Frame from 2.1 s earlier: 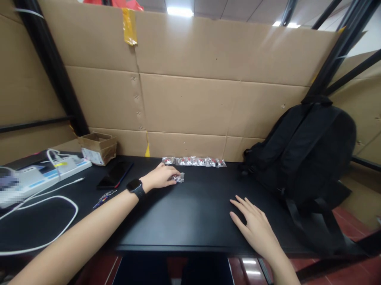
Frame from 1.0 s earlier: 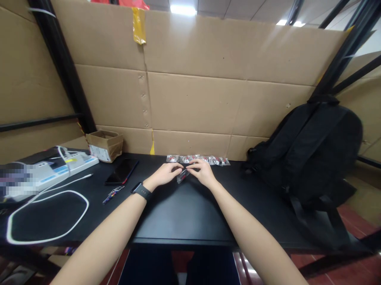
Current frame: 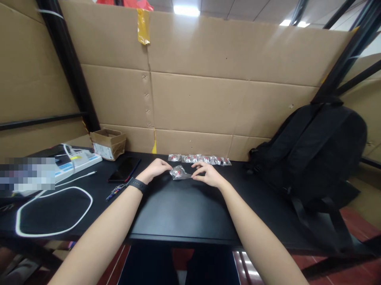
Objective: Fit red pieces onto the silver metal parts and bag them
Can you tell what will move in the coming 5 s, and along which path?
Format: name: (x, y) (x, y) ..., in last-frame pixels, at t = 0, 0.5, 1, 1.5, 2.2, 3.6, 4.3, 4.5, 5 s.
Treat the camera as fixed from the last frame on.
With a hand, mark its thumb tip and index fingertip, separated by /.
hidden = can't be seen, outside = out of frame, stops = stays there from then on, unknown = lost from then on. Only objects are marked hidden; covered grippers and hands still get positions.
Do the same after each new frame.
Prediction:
small clear plastic bag: (180, 173) (183, 181) (182, 173) (174, 167) (160, 162) (153, 158) stops
round silver metal disc: hidden hidden hidden hidden (187, 180) (197, 170) (210, 178) hidden hidden
round silver metal disc: hidden hidden (182, 176) (180, 180) (186, 182) (189, 181) (191, 181) (191, 180) (190, 170)
small red piece: hidden hidden hidden hidden hidden (189, 182) (189, 181) (190, 181) (188, 170)
left hand: (172, 169)/(173, 170) (180, 172)/(177, 173) (182, 161)/(179, 162) (172, 153)/(170, 153) (163, 166)/(161, 166) (175, 172)/(173, 173) (191, 181)/(189, 183) (190, 179)/(189, 182) (187, 169)/(187, 171)
right hand: (193, 178)/(191, 177) (189, 186)/(187, 185) (190, 182)/(187, 181) (188, 185)/(185, 177) (187, 184)/(185, 180) (198, 175)/(196, 166) (209, 182)/(206, 173) (195, 179)/(194, 170) (189, 175)/(188, 166)

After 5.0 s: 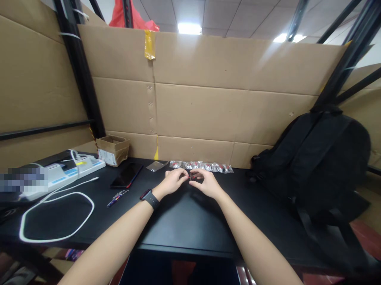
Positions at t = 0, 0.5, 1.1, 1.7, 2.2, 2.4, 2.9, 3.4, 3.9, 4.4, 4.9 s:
small clear plastic bag: (227, 169) (227, 169) (227, 169) (222, 170) (220, 170) (220, 170) (220, 170) (219, 170) (198, 169) (192, 173) (192, 171)
round silver metal disc: (191, 177) (211, 183) (213, 186) (219, 190) (219, 190) (219, 190) (219, 190) (219, 190) hidden hidden hidden
small red piece: (189, 177) (171, 180) (170, 181) (169, 180) (170, 179) (169, 181) (169, 185) (172, 187) (169, 192) (169, 192) hidden
left hand: (188, 176)/(188, 178) (168, 179)/(168, 180) (171, 186)/(174, 183) (164, 185)/(172, 180) (167, 182)/(175, 178) (168, 182)/(174, 180) (170, 180)/(168, 182) (169, 189)/(170, 188) (188, 171)/(191, 168) (188, 170)/(187, 171) (193, 178)/(194, 170)
right hand: (190, 183)/(189, 173) (211, 188)/(209, 180) (212, 192)/(208, 183) (222, 175)/(220, 168) (221, 173)/(218, 165) (221, 174)/(219, 166) (220, 176)/(218, 166) (220, 175)/(218, 167) (199, 174)/(200, 163) (194, 176)/(197, 166) (196, 171)/(199, 166)

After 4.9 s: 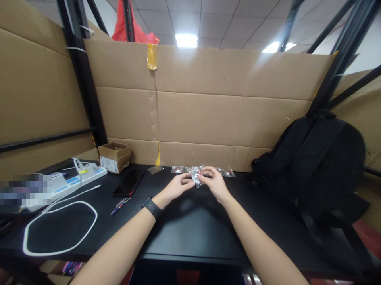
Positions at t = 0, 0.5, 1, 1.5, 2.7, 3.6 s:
left hand: (197, 183)/(198, 175) (199, 186)/(202, 182) (194, 184)/(197, 177) (183, 178)/(186, 171) (191, 178)/(189, 178) (193, 174)/(193, 165)
right hand: (200, 176)/(203, 170) (199, 178)/(199, 174) (195, 185)/(197, 174) (203, 178)/(205, 170) stops

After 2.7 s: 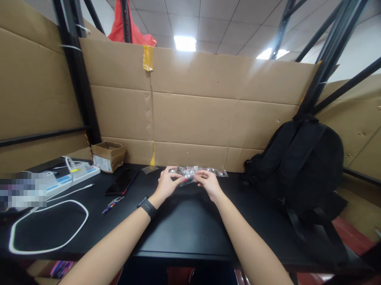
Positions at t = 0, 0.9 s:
left hand: (184, 177)/(182, 177) (185, 174)/(186, 165)

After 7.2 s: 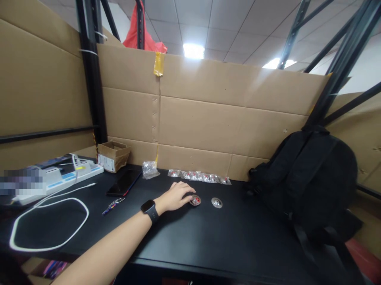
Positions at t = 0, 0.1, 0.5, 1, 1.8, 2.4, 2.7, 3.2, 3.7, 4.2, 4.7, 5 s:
round silver metal disc: (195, 200) (195, 200) (195, 200) (195, 200) (199, 196) (192, 185) (193, 184) (218, 197) (216, 201) hidden hidden hidden
round silver metal disc: hidden hidden hidden hidden (193, 202) (193, 202) (193, 202) (193, 202) (193, 202) (193, 201) (193, 199) (194, 193)
small red piece: (197, 200) (197, 200) (197, 200) (197, 200) (193, 191) (189, 184) (188, 185) (166, 200) (166, 200) (166, 200) hidden hidden
small red piece: hidden hidden hidden hidden hidden hidden hidden (194, 203) (194, 203) (193, 202) (192, 200) (196, 193)
left hand: (194, 198)/(197, 194) (193, 198)/(197, 194) (193, 198)/(195, 195) (188, 195)/(191, 191) (182, 186)/(184, 185) (191, 185)/(189, 183) (186, 183)/(188, 184) (166, 196)/(167, 196) (166, 196)/(165, 197) (174, 191)/(172, 194) (192, 203)/(194, 198) (196, 203)/(198, 189)

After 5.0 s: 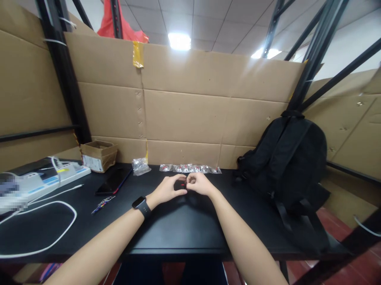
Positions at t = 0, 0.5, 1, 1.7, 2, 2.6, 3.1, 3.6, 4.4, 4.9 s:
small clear bag of parts: (166, 168) (166, 168) (166, 168) (166, 168) (166, 168) (166, 168) (167, 166) (171, 170) (181, 178) (180, 172)
round silver metal disc: (184, 184) (181, 191) (183, 197) (184, 195) (185, 190) (206, 190) (207, 190) (208, 192) (208, 192) hidden
small red piece: (187, 184) (192, 180) (183, 179) (159, 192) (159, 192) (157, 192) (158, 192) (158, 192) hidden hidden
left hand: (187, 192)/(188, 179) (184, 198)/(187, 187) (183, 180)/(184, 180) (158, 190)/(159, 191) (154, 199)/(159, 192) (159, 191)/(160, 187) (164, 172)/(169, 165) unknown
right hand: (188, 187)/(187, 186) (195, 183)/(194, 183) (185, 182)/(185, 182) (185, 204)/(179, 192) (188, 199)/(183, 190) (210, 194)/(204, 186) (207, 193)/(202, 182) (195, 184)/(192, 176) (190, 174)/(190, 174) (187, 176)/(185, 175)

